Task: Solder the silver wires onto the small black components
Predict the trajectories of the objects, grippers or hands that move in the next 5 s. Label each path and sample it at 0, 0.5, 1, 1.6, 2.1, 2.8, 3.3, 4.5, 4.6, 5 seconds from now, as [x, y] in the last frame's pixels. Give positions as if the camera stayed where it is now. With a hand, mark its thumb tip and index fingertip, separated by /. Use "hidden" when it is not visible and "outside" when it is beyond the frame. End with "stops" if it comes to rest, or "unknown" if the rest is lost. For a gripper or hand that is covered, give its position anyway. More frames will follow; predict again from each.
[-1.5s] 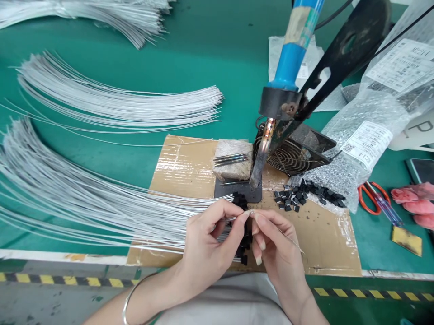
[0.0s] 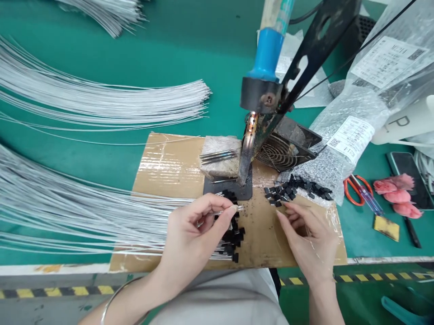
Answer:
first pair of silver wires: [217, 213] [217, 213] [215, 211] [217, 213] [216, 213] [218, 217] [217, 215] [216, 198] [215, 195] [213, 189]
thin solder wire: [309, 242] [300, 243] [311, 245] [294, 235] [284, 238] [275, 242] hidden [260, 237] [260, 233] [259, 226]
small black component: [278, 204] [275, 202] [280, 205] [277, 210] [257, 211] [241, 215] [244, 211] [239, 194] [238, 191] [236, 186]
left hand: [190, 207]/[194, 212] [190, 207]/[194, 214] [186, 205]/[188, 212] [188, 208]/[190, 215] [189, 208]/[192, 218] [195, 213]/[197, 225] [193, 210]/[195, 219] [193, 194]/[194, 204] [193, 191]/[193, 201] [190, 186]/[192, 194]
right hand: [242, 208]/[242, 202] [242, 203]/[239, 202] [242, 205]/[242, 205] [239, 209]/[238, 211] [219, 207]/[210, 205] [204, 209]/[199, 202] unknown

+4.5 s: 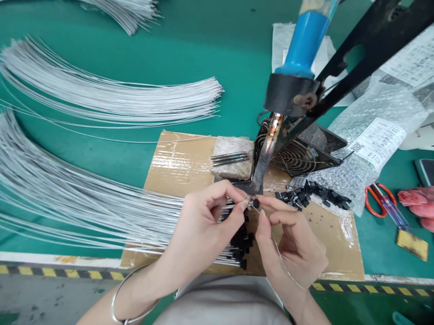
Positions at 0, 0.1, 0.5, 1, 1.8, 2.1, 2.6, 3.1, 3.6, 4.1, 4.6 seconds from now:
first pair of silver wires: [229, 205] [229, 202] [227, 196] [227, 196] [227, 197] stops
thin solder wire: [279, 253] [279, 248] [278, 241] [279, 241] [277, 242] [275, 244] [276, 245] [277, 246] [277, 246] [279, 248] [296, 235]
small black component: [256, 203] [255, 200] [253, 195] [254, 194] [255, 194] [256, 195] stops
left hand: [205, 199]/[206, 209] [205, 197]/[205, 207] [203, 190]/[204, 200] [203, 189]/[205, 200] [201, 191]/[204, 201] [203, 192]/[206, 202] stops
right hand: [219, 216]/[223, 225] [219, 214]/[223, 223] [217, 207]/[222, 216] [218, 207]/[222, 215] [217, 208]/[221, 215] [216, 206]/[219, 213] [217, 207]/[219, 212] [215, 207]/[217, 212] [217, 206]/[218, 210] [217, 207]/[218, 211] [248, 206]/[244, 202]

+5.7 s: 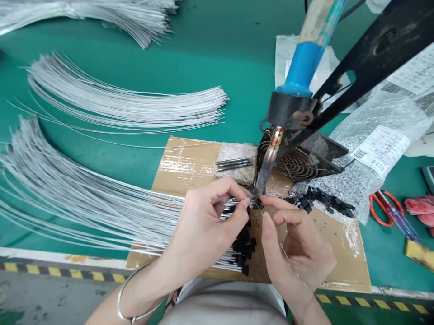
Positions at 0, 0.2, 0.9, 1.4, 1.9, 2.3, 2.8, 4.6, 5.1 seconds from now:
second pair of silver wires: [116, 144] [116, 144] [116, 144] [116, 144] [116, 144] [116, 144] [116, 144] [127, 138] [126, 126]
thin solder wire: [283, 250] [283, 250] [283, 250] [283, 250] [283, 251] [283, 251] [283, 251] [292, 252] [292, 252]
left hand: [203, 198]/[206, 207] [203, 198]/[206, 208] [206, 197]/[207, 206] [205, 199]/[207, 209] [204, 200]/[206, 208] [204, 199]/[207, 209] [205, 200]/[208, 208] [149, 134]/[152, 127] [140, 120]/[146, 122]

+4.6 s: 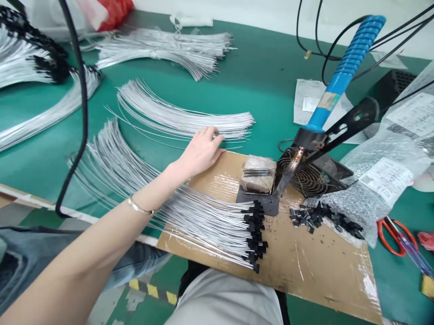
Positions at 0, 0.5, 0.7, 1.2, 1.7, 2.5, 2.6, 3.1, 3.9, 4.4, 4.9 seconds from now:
second pair of silver wires: [170, 145] [176, 137] [226, 151] [243, 229] [241, 227] [243, 217] [244, 217] [245, 217] [245, 220] [246, 218] [247, 216]
thin solder wire: [298, 260] [298, 260] [298, 260] [298, 284] [294, 279] [305, 254] [302, 262] [298, 261] [299, 257] [298, 253] [298, 257]
left hand: [181, 145]/[182, 140] [178, 133]/[182, 135] [181, 149]/[177, 155] [200, 218]/[191, 232] [200, 220]/[198, 230] [218, 219]/[215, 230] [217, 219]/[215, 228] [218, 218]/[217, 230] [216, 220]/[217, 232] [215, 219]/[217, 229] [215, 217]/[217, 223]

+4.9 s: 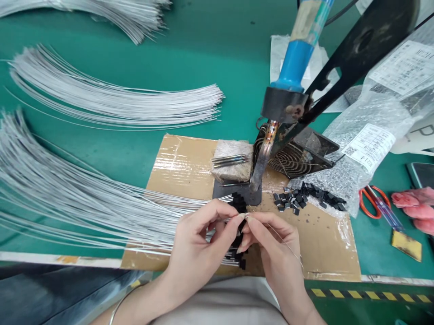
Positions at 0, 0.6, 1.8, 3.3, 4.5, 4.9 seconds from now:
second pair of silver wires: [224, 219] [224, 224] [226, 224] [226, 221] [226, 215] [227, 206]
thin solder wire: [285, 244] [287, 245] [287, 242] [306, 244] [290, 246] [288, 246]
small black component: hidden hidden hidden [263, 221] [252, 213] [252, 203]
left hand: [194, 214]/[197, 221] [195, 220]/[196, 231] [194, 218]/[197, 229] [196, 214]/[199, 221] [201, 211]/[202, 221] [203, 202]/[205, 211]
right hand: [209, 217]/[205, 217] [211, 219]/[207, 226] [212, 218]/[208, 222] [224, 214]/[223, 214] [239, 213]/[228, 197] [232, 213]/[234, 230]

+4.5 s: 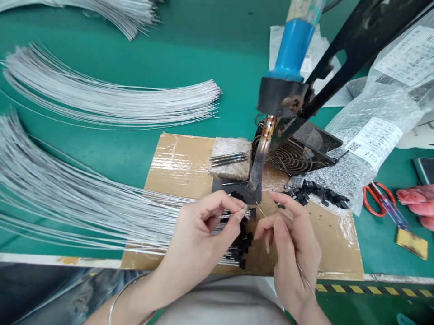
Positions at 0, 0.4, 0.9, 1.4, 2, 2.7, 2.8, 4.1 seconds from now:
second pair of silver wires: [225, 215] [226, 206] [225, 198] [224, 194] [224, 195] stops
thin solder wire: [293, 247] [291, 248] [293, 236] [293, 235] [294, 237] [293, 239] [293, 239] [297, 243]
small black component: [253, 213] [253, 202] [251, 195] [250, 192] [252, 193] stops
left hand: [199, 211]/[201, 221] [202, 202]/[203, 211] [201, 192]/[203, 202] stops
right hand: [239, 213]/[228, 196] [232, 213]/[233, 231] [228, 205]/[236, 223] [228, 203]/[233, 220] stops

